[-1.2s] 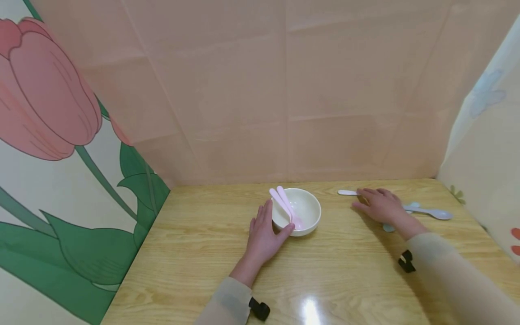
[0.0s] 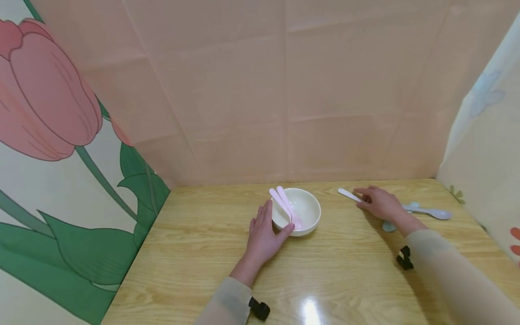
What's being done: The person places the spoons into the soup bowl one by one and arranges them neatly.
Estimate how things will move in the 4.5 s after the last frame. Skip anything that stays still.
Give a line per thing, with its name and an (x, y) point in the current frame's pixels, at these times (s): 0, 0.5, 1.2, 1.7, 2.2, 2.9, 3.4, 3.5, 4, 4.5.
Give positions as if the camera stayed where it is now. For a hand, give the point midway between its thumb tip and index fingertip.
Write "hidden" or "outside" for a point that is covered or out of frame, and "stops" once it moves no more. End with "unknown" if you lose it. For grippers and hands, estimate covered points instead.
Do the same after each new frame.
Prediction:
white plastic spoon: (360, 200) (358, 202) (357, 200) (352, 201) (340, 199) (332, 192) (320, 190) (317, 190) (302, 195) (298, 200)
right hand: (366, 197) (365, 198) (363, 196) (358, 192) (348, 189) (342, 178) (329, 176) (326, 176) (313, 180) (306, 186)

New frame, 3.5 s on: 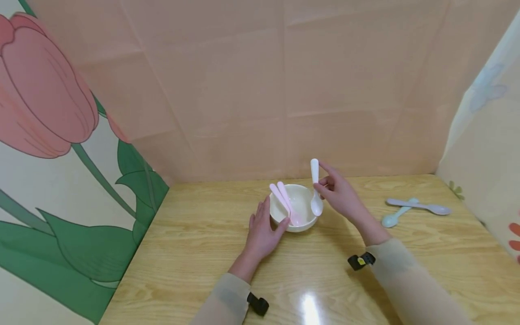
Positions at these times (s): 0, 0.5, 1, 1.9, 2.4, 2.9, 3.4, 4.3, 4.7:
white plastic spoon: (316, 187) (302, 192) (297, 197) (294, 200) stops
right hand: (325, 173) (312, 177) (306, 183) (301, 187) (301, 188) (302, 187) (306, 185) (324, 181) (337, 182)

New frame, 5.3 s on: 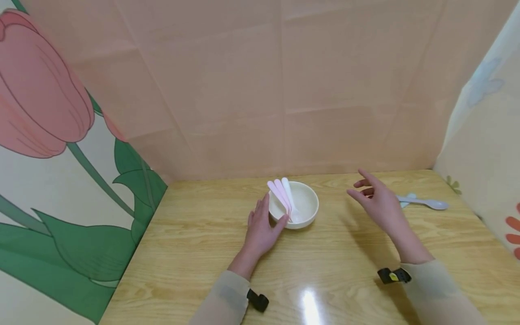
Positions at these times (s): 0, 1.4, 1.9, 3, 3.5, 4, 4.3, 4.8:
right hand: (363, 179) (413, 189) (418, 193) (416, 204) (420, 204) (426, 207) stops

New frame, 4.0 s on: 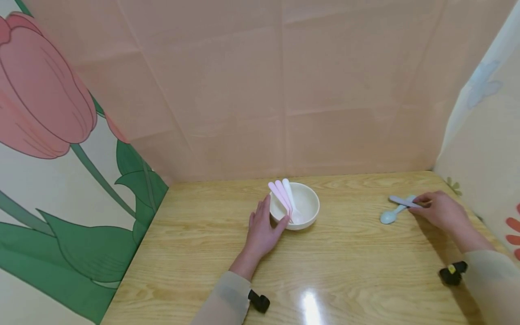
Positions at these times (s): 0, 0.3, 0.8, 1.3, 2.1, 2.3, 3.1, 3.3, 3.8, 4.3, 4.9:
lavender-gray plastic spoon: (417, 207) (417, 207) (414, 208) (407, 204) (381, 192) (372, 191) (340, 188) (333, 187) (316, 187) (304, 191) (299, 197)
right hand: (423, 206) (422, 208) (422, 209) (414, 202) (387, 190) (378, 188) (348, 180) (341, 179) (326, 178) (315, 179) (310, 184)

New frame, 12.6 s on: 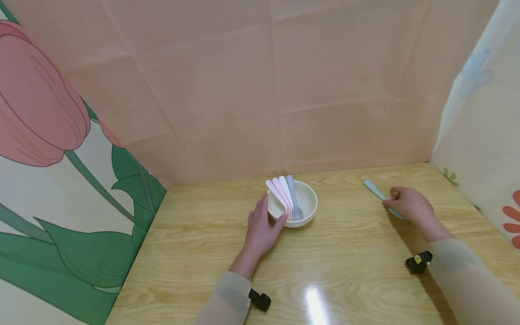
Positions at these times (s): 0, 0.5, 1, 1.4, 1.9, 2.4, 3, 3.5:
light blue plastic spoon: (384, 200) (385, 200) (385, 199) (382, 198) (373, 193) (360, 187) (338, 184) (324, 183)
right hand: (398, 197) (400, 195) (399, 194) (396, 192) (384, 186) (369, 181) (347, 178) (333, 178)

